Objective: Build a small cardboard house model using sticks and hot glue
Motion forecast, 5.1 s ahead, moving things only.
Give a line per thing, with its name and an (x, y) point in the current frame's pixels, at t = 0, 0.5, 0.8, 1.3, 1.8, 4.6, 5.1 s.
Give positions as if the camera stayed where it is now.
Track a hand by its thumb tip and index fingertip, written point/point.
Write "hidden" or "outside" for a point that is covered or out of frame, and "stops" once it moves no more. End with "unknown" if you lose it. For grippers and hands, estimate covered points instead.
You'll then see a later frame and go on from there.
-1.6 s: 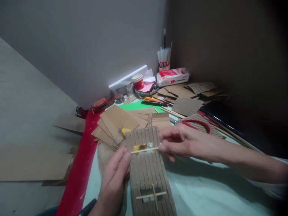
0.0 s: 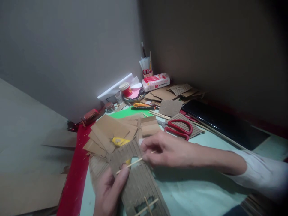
corrugated cardboard wall panel with two windows: (136, 182) (137, 182) (139, 176) (157, 170) stops
short thin wooden stick: (130, 165) (130, 166) (134, 149) (137, 155) hidden hidden hidden
left hand: (128, 164)/(129, 161) (126, 161)/(129, 158) (129, 158)/(133, 154) (126, 152)/(130, 151) unknown
right hand: (147, 159)/(154, 162) (146, 159)/(157, 164) (147, 144)/(155, 150) (149, 150)/(151, 156) (146, 151)/(145, 151) (124, 119)/(129, 119) (123, 95)/(123, 91)

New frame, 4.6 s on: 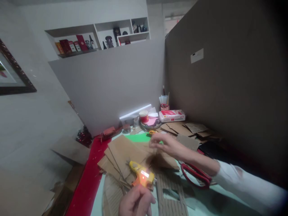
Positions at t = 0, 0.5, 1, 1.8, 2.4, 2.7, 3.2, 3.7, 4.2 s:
corrugated cardboard wall panel with two windows: (173, 207) (173, 207) (173, 207) (173, 207) (173, 207) (173, 207) (163, 213) (154, 205) (161, 215)
short thin wooden stick: hidden hidden hidden (167, 166) (166, 169) (165, 165) (161, 157) (150, 182) (151, 189)
right hand: (147, 145)/(150, 145) (143, 121)/(143, 117) (146, 129)/(146, 126) (175, 169)/(178, 176) (175, 171)/(179, 177) (170, 181)/(176, 185) (163, 162)/(171, 164) (166, 180)/(157, 184) (170, 190)/(162, 194)

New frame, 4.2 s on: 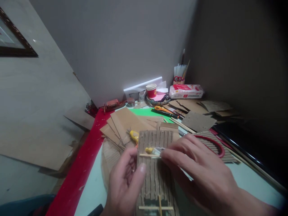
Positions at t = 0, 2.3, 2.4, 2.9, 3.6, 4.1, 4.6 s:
corrugated cardboard wall panel with two windows: (156, 178) (145, 180) (145, 180) (147, 177) (148, 175) (147, 176) (151, 175)
left hand: (146, 159)/(144, 152) (134, 151)/(127, 150) (134, 150)/(128, 149) (134, 149)/(124, 146) (133, 150)/(134, 149) (136, 151)/(139, 146) (142, 149)/(144, 149)
right hand: (173, 160)/(162, 162) (161, 154)/(173, 168) (161, 153)/(172, 168) (161, 152)/(176, 167) (162, 152)/(173, 165) (155, 156)/(164, 165) (158, 154)/(166, 164)

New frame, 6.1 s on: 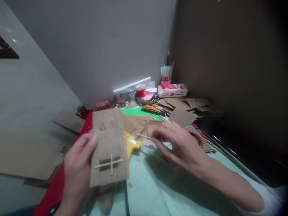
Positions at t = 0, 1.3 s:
corrugated cardboard wall panel with two windows: (108, 147) (100, 140)
yellow hot glue gun: (132, 144) (127, 151)
left hand: (101, 136)/(100, 142) (87, 133)/(89, 141)
right hand: (154, 139)/(154, 144) (124, 167)/(123, 170)

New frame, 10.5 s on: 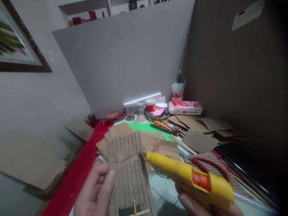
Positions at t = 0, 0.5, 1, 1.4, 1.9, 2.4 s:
corrugated cardboard wall panel with two windows: hidden hidden (125, 176) (112, 165) (116, 169) (119, 170)
yellow hot glue gun: hidden hidden (192, 156) (187, 143) (162, 148) (163, 151)

